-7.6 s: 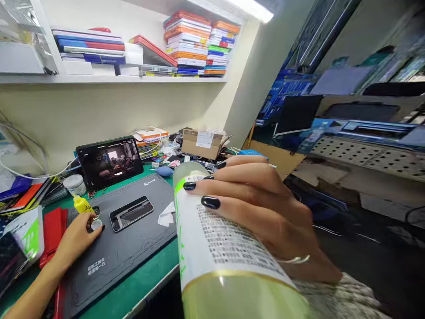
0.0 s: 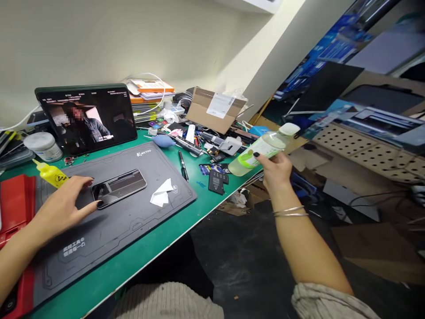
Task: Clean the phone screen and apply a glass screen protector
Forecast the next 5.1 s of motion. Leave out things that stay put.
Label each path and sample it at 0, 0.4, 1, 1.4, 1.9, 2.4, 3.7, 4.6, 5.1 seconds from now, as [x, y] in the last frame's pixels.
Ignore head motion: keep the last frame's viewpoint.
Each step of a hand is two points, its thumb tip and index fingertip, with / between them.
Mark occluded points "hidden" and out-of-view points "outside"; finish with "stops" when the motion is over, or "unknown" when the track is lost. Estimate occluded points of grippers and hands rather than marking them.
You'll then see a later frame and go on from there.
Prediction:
green drink bottle: [260, 152] [259, 148] [229, 161] stops
white cleaning wipe: [162, 193] [162, 193] [162, 193] [162, 193] [162, 193] [161, 200] stops
left hand: [97, 197]/[91, 183] [104, 210]/[96, 187] [104, 213]/[97, 192] [105, 213]/[101, 192] [105, 219]/[114, 206] [106, 216]/[108, 213] [112, 224]/[111, 215] stops
right hand: [252, 149]/[253, 150] [250, 156]/[269, 149] [138, 183]/[134, 180] [138, 179]/[134, 175] [158, 195]/[160, 190] [162, 193]/[165, 195] stops

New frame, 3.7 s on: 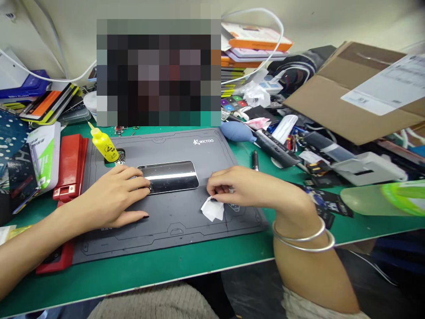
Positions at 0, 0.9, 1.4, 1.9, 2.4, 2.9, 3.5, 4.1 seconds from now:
white cleaning wipe: [212, 209] [212, 209] [213, 210] [212, 209] [214, 209] [227, 200] stops
left hand: [149, 213]/[149, 199] [151, 215]/[149, 200] [151, 215]/[147, 201] [149, 212]/[139, 204] [149, 211]/[131, 207] [149, 208]/[138, 203] [149, 209]/[143, 198] [149, 207]/[143, 197]
right hand: [215, 193]/[218, 200] [216, 194]/[220, 200] [215, 194]/[219, 200] [214, 194]/[219, 200] [215, 194]/[219, 200] [231, 189]/[228, 183] [220, 190]/[219, 186] [216, 191]/[216, 186]

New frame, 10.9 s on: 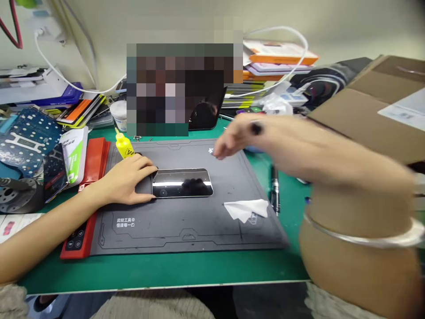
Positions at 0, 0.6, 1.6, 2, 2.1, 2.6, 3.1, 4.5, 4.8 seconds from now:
right hand: [218, 132]/[218, 154] [193, 144]/[203, 157] [188, 147]/[198, 156] [188, 147]/[197, 155] [189, 147]/[197, 155] [190, 147]/[198, 156] [189, 150]/[200, 156] [189, 152]/[208, 155] [187, 152]/[206, 156]

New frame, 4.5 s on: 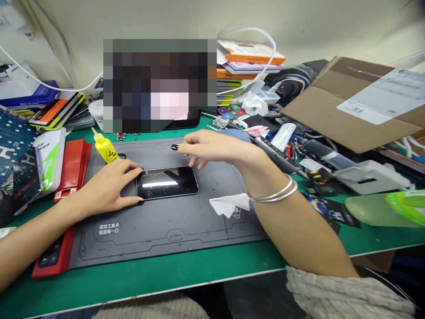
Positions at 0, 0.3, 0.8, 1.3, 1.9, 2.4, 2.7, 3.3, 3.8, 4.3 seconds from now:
right hand: [172, 153]/[190, 154] [170, 152]/[189, 155] [169, 150]/[185, 156] [187, 170]/[186, 167] [196, 187]/[187, 170] [194, 185]/[189, 170] [194, 185]/[190, 170] [194, 187]/[189, 169] [193, 190]/[190, 170] [193, 190]/[189, 169]

